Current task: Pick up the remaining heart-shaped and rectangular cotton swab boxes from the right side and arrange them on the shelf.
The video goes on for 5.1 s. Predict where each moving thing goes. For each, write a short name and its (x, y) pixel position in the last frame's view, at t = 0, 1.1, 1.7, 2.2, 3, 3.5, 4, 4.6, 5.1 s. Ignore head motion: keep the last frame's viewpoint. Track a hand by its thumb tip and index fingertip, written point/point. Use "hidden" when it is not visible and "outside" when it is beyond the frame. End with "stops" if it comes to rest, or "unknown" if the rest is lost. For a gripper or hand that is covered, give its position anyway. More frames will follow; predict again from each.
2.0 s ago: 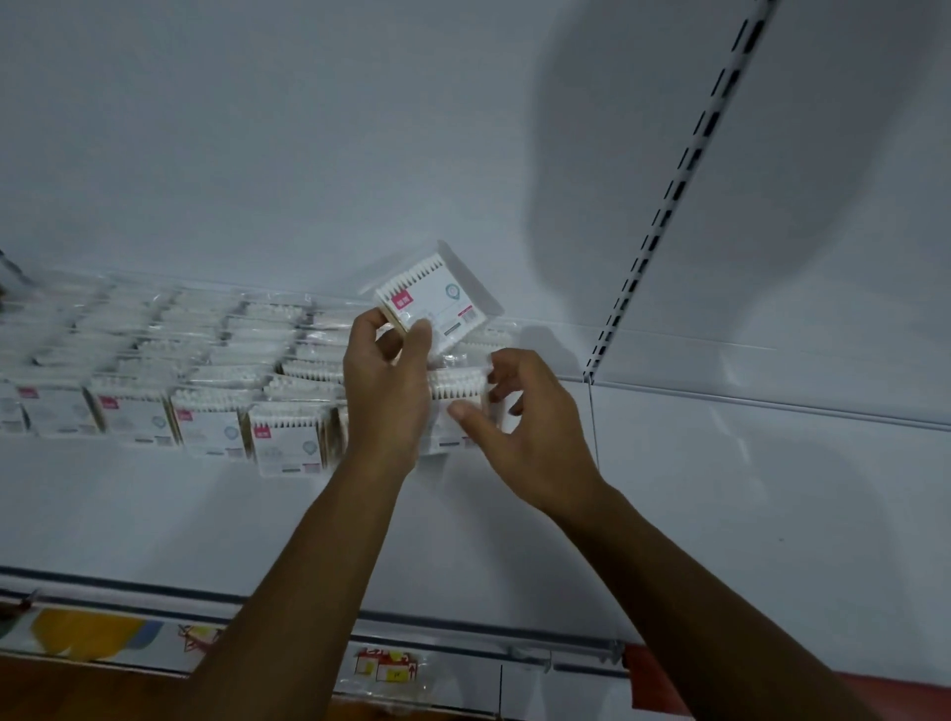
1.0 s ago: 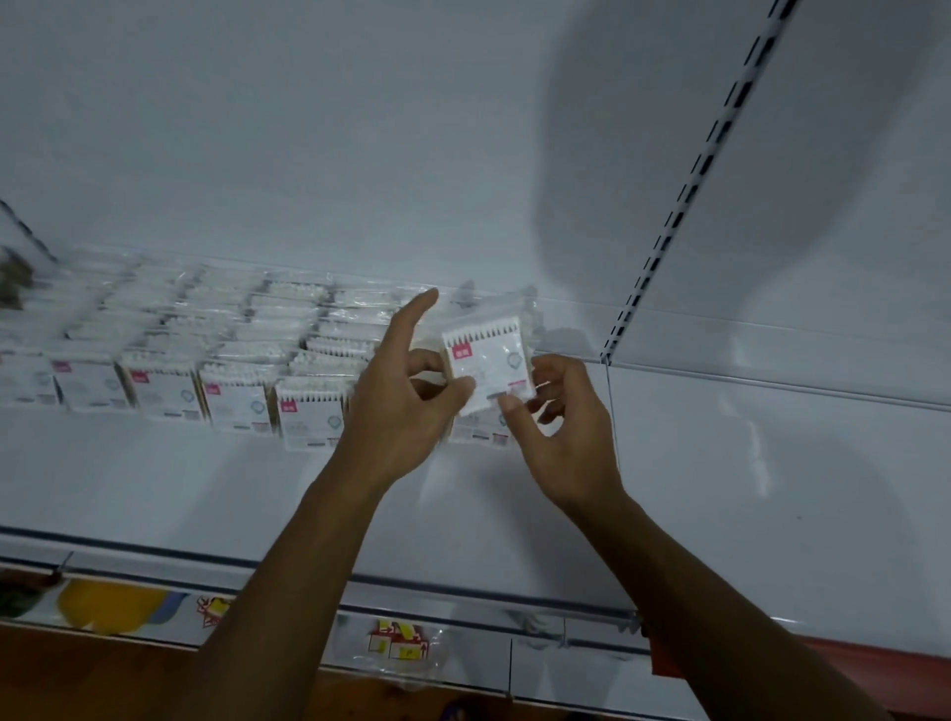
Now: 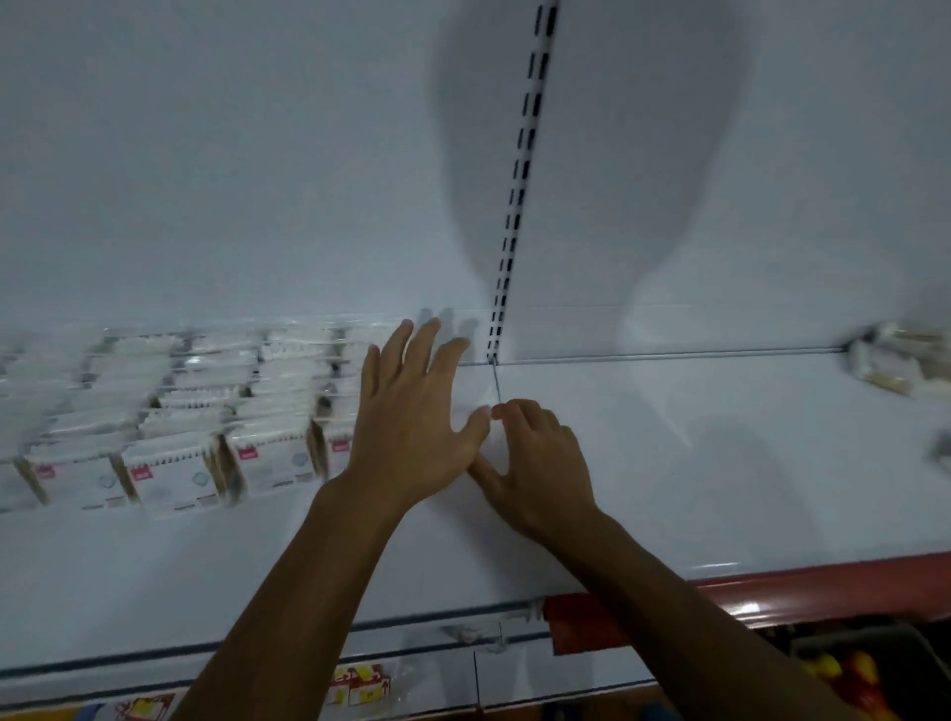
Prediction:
cotton swab pack with pink logo: hidden outside outside outside (925, 375) outside outside (810, 330) (529, 331)
cotton swab pack with pink logo: hidden hidden hidden outside outside outside outside (854, 419) (586, 435)
cotton swab pack with pink logo: hidden outside outside outside outside outside outside (859, 371) (592, 360)
left hand: (489, 403)/(465, 334) outside outside outside (911, 375)/(898, 379) outside (946, 369)/(938, 372) (801, 338)/(804, 337) (521, 341)/(523, 324)
right hand: (460, 448)/(487, 415) outside outside outside outside outside outside (859, 390)/(853, 346) (597, 359)/(612, 330)

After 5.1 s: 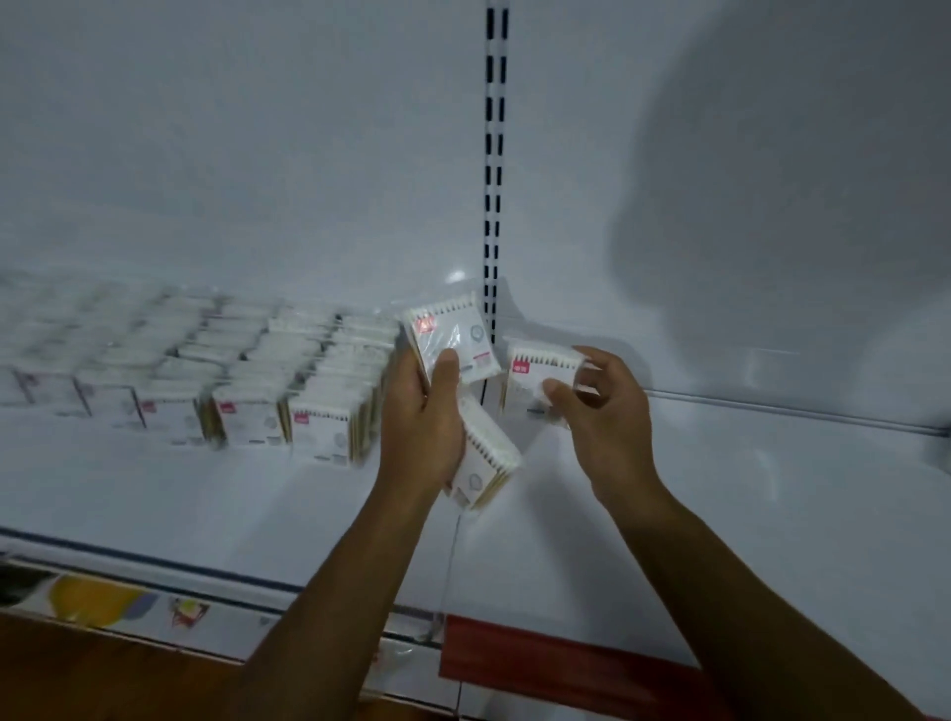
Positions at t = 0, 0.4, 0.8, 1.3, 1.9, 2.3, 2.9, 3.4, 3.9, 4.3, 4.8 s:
cotton swab pack with pink logo: (452, 339) (369, 297) (366, 289) (366, 285) (402, 328) (440, 376) (393, 393) stops
cotton swab pack with pink logo: (481, 455) (360, 398) (369, 369) (430, 372) (418, 372) hidden hidden hidden hidden hidden hidden
cotton swab pack with pink logo: (539, 381) (436, 353) (424, 341) (416, 340) hidden hidden hidden hidden hidden hidden hidden
cotton swab pack with pink logo: outside outside outside outside outside outside outside outside outside outside (942, 446)
left hand: (446, 348)/(453, 331) (333, 301)/(347, 297) (335, 294)/(343, 294) (349, 293)/(350, 287) (374, 339)/(339, 290) (407, 374)/(396, 322) (499, 381)/(488, 334) (888, 483)/(875, 435) outside outside outside
right hand: (548, 381)/(571, 353) (444, 357)/(461, 355) (435, 346)/(453, 347) (459, 364)/(466, 356) (452, 339)/(470, 337) (423, 391)/(441, 380) (546, 399)/(576, 383) outside outside outside outside

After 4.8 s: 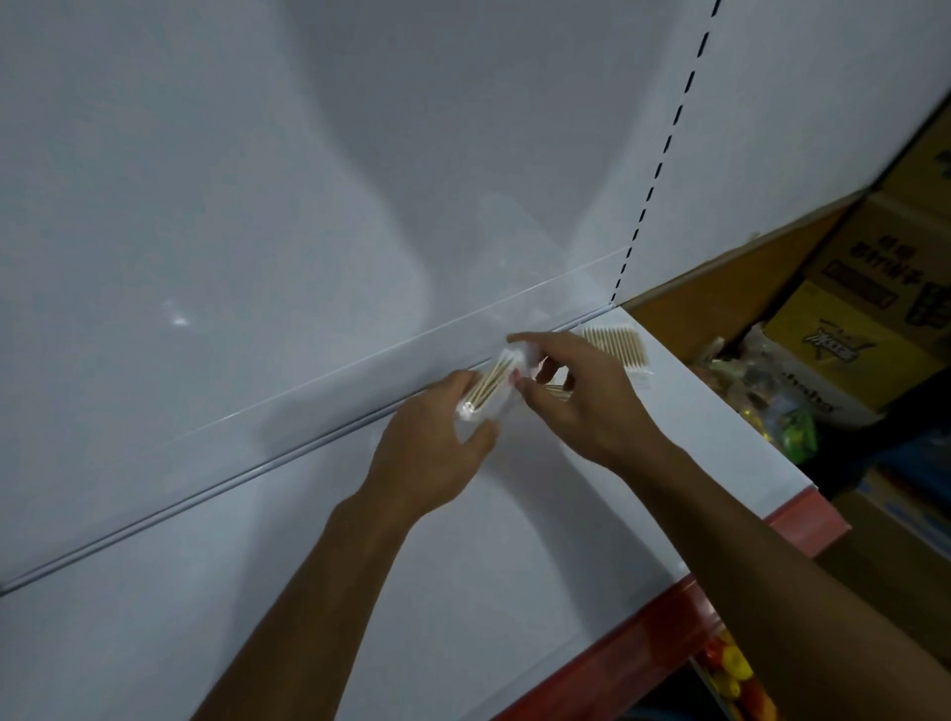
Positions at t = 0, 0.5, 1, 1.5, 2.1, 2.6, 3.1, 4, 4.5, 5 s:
cotton swab pack with pink logo: (490, 387) (419, 350) (415, 359) (442, 363) (318, 400) outside outside outside outside outside
cotton swab pack with pink logo: (556, 382) (533, 368) (473, 457) (488, 460) (402, 477) outside outside outside outside outside
cotton swab pack with pink logo: (617, 349) (617, 349) (617, 349) (595, 350) (450, 412) (129, 649) outside hidden hidden hidden
left hand: (507, 416)/(487, 381) (435, 370)/(425, 351) (422, 372)/(430, 362) (459, 380)/(453, 374) (331, 413)/(337, 404) outside outside outside outside outside
right hand: (514, 375)/(511, 335) (541, 367)/(527, 360) (502, 469)/(470, 452) (563, 391)/(581, 347) (482, 405)/(451, 416) (5, 720)/(27, 688) outside outside outside outside

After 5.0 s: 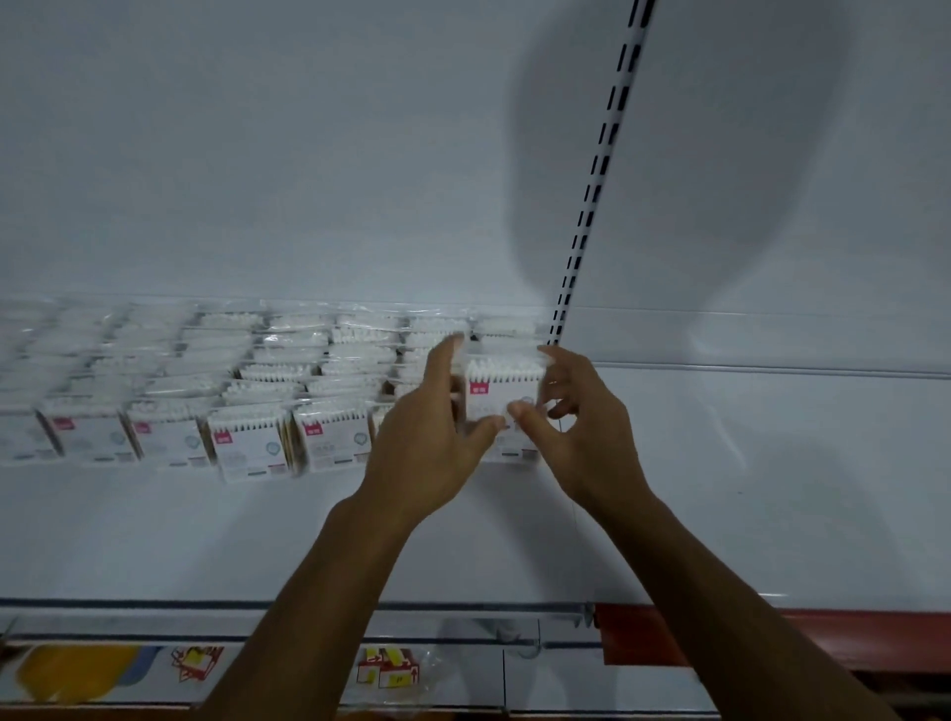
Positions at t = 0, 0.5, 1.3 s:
cotton swab pack with pink logo: (502, 392) (495, 444) (492, 446)
left hand: (508, 416)/(474, 334) (444, 460)/(435, 403) (450, 457)/(445, 411)
right hand: (511, 405)/(536, 354) (500, 449)/(548, 384) (493, 445)/(522, 394)

